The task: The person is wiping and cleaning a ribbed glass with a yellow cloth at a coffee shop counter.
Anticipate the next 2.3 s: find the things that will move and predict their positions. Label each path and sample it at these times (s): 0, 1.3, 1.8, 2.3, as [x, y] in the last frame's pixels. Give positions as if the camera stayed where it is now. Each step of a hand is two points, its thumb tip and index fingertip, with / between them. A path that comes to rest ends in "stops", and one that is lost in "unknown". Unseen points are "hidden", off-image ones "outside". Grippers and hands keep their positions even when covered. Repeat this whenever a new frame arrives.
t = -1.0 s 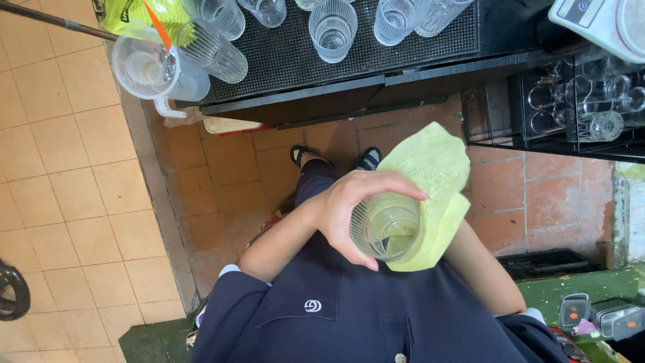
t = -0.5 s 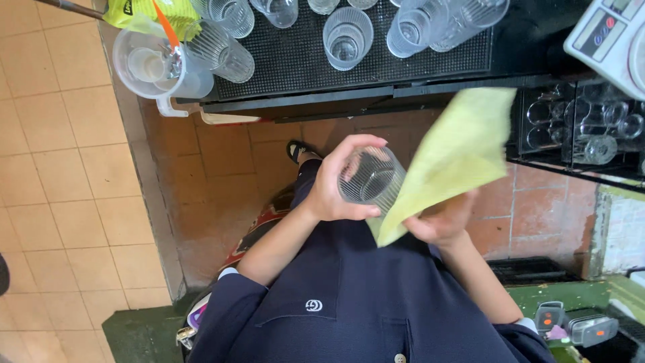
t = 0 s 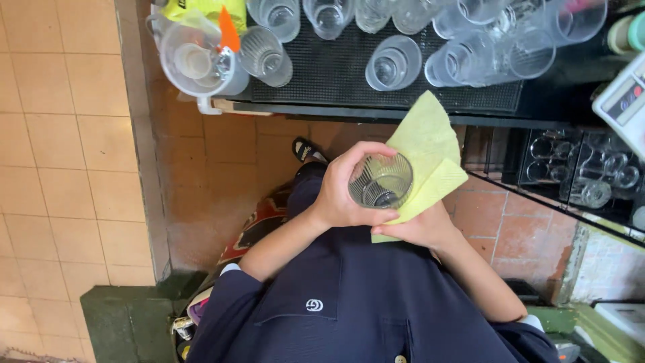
ribbed clear glass: [381, 183] [259, 125] [242, 139] [260, 146]
yellow cloth: [425, 159] [357, 93] [365, 83] [330, 121]
left hand: [394, 219]/[391, 154] [294, 168]/[223, 95] [286, 185]/[195, 105] [262, 187]/[249, 101]
right hand: [375, 231]/[394, 162] [325, 165]/[333, 114] [345, 128]/[346, 107] [302, 203]/[298, 118]

